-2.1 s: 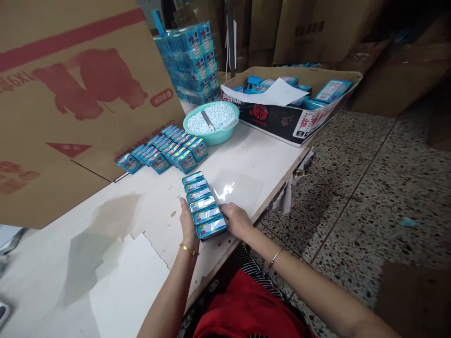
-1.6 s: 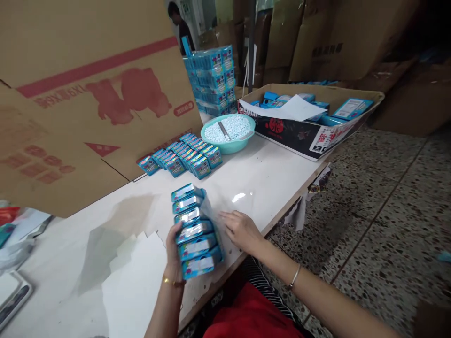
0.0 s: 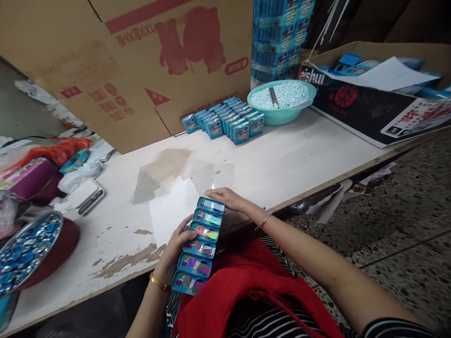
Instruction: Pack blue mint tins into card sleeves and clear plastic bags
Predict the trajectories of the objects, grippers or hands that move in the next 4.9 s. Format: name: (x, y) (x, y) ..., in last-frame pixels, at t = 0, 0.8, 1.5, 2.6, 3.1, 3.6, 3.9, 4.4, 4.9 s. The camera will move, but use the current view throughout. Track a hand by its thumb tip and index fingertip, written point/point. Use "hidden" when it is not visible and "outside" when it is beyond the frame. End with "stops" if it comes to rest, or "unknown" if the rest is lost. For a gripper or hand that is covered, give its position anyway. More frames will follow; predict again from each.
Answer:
sleeve of six blue mint tins: (199, 245) (194, 231) (193, 229) (193, 229) (193, 229) (195, 229) stops
clear plastic bag: (218, 178) (209, 174) (202, 176) (211, 172) (209, 171) (210, 170) (217, 175) stops
left hand: (198, 232)/(197, 216) (194, 196)/(197, 188) (188, 190)/(186, 198) (190, 188)/(189, 193) (192, 187)/(189, 194) (194, 188)/(190, 198) (199, 191)/(194, 199) (196, 196)/(194, 201) (198, 197)/(197, 201)
right hand: (207, 196)/(203, 200) (206, 187)/(200, 187) (222, 190)/(219, 189) (220, 201)/(219, 197) (223, 193)/(222, 198) (221, 196)/(221, 203) (225, 200)/(226, 208) stops

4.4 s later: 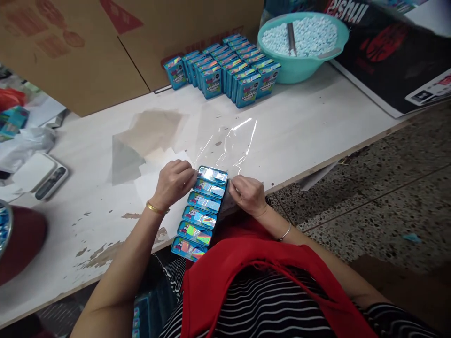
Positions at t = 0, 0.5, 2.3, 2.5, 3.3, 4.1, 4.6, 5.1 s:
sleeve of six blue mint tins: (201, 213) (203, 214) (208, 234) (202, 236) (189, 250) (216, 194) (220, 204) (219, 193)
clear plastic bag: (224, 145) (228, 145) (216, 158) (210, 168) (186, 250) (217, 195) (221, 207) (218, 195)
left hand: (197, 174)/(194, 180) (200, 176)/(198, 179) (190, 193)/(190, 198) (189, 208)/(190, 212) (196, 311)/(205, 302) (183, 215)/(175, 216) (172, 218)/(176, 229) (161, 215)/(169, 214)
right hand: (230, 183)/(233, 191) (234, 180)/(236, 190) (223, 199)/(223, 203) (220, 211)/(220, 214) (235, 258)/(240, 266) (251, 171)/(258, 178) (256, 173)/(261, 183) (257, 172)/(259, 180)

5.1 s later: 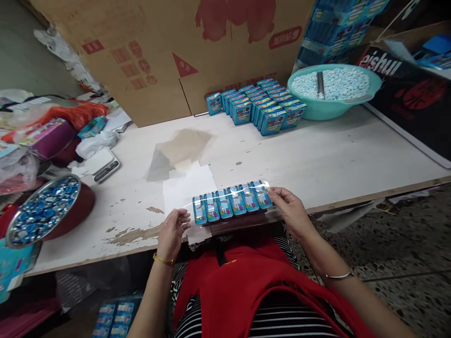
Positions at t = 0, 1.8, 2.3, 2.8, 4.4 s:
sleeve of six blue mint tins: (233, 203) outside outside outside hidden
clear plastic bag: (231, 204) outside outside outside hidden
white and blue card sleeve: (187, 189) (187, 189) hidden hidden (191, 198)
left hand: (182, 208)/(188, 210) outside outside outside (187, 211)/(184, 220)

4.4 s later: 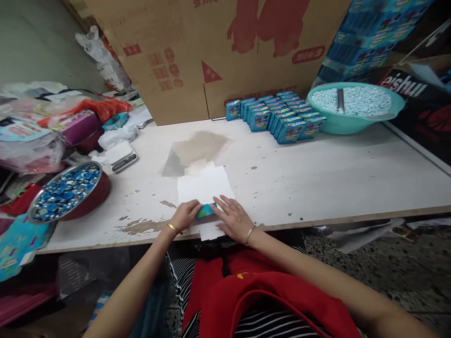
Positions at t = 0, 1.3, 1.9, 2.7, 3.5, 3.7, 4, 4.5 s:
white and blue card sleeve: (206, 195) (221, 194) (248, 196) (247, 185) (248, 182) stops
left hand: (202, 206)/(198, 215) (209, 216)/(210, 212) (244, 220)/(238, 225) (252, 219)/(258, 220) (240, 224)/(226, 197) unknown
right hand: (218, 222)/(212, 207) (248, 217)/(246, 218) (276, 226)/(265, 223) (265, 227)/(254, 220) (261, 220)/(250, 210) (257, 215)/(250, 211) (256, 215)/(253, 219) (257, 215)/(272, 192)

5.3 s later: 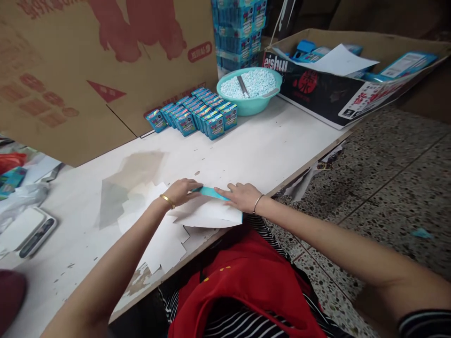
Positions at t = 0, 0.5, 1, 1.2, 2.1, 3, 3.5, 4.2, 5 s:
white and blue card sleeve: (209, 208) (212, 208) (215, 202) (216, 197) (214, 195) (220, 192) (225, 197) (227, 188) (223, 184)
left hand: (201, 192)/(204, 187) (200, 192)/(204, 192) (204, 196)/(210, 186) (213, 216)/(214, 211) (208, 209)/(208, 208) (220, 211)/(221, 211) (198, 208)/(211, 206) (226, 216)/(229, 210) (236, 216)/(227, 217)
right hand: (228, 201)/(217, 189) (226, 191)/(221, 191) (229, 183)/(224, 185) (231, 179)/(222, 179) (229, 204)/(223, 194) (237, 196)/(236, 196) (225, 229)/(228, 221) (245, 220)/(237, 213) (234, 213)/(234, 215)

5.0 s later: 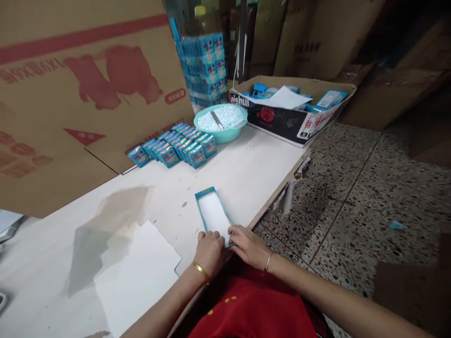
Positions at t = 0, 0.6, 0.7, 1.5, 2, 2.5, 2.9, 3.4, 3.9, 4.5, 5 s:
white and blue card sleeve: (214, 215) (214, 213) (214, 208) (211, 197) (213, 207) (213, 199) (211, 201) (209, 198) (194, 225) (199, 226) (200, 225)
bunch of three blue mint tins: (195, 155) (195, 155) (195, 155) (191, 155) (209, 187) (182, 191) stops
bunch of three blue mint tins: (207, 146) (207, 146) (207, 146) (207, 146) (207, 146) (205, 141) (201, 147) (166, 145) (191, 216) (196, 214) (201, 220)
left hand: (232, 249)/(223, 252) (215, 209)/(215, 207) (202, 172)/(199, 167) (194, 158)/(182, 138) (208, 198)/(210, 164) (210, 141)/(196, 127) (208, 148)/(200, 134) (175, 156)/(149, 124) (191, 233)/(183, 198) (198, 225)/(195, 197) (207, 231)/(198, 205)
right hand: (229, 246)/(230, 248) (230, 226)/(224, 206) (230, 222)/(222, 203) (225, 207)/(219, 191) (226, 207)/(221, 190) (227, 207)/(221, 192) (227, 211)/(220, 195) (224, 206)/(217, 193) (211, 217)/(204, 206) (212, 220)/(203, 206) (222, 222)/(217, 207)

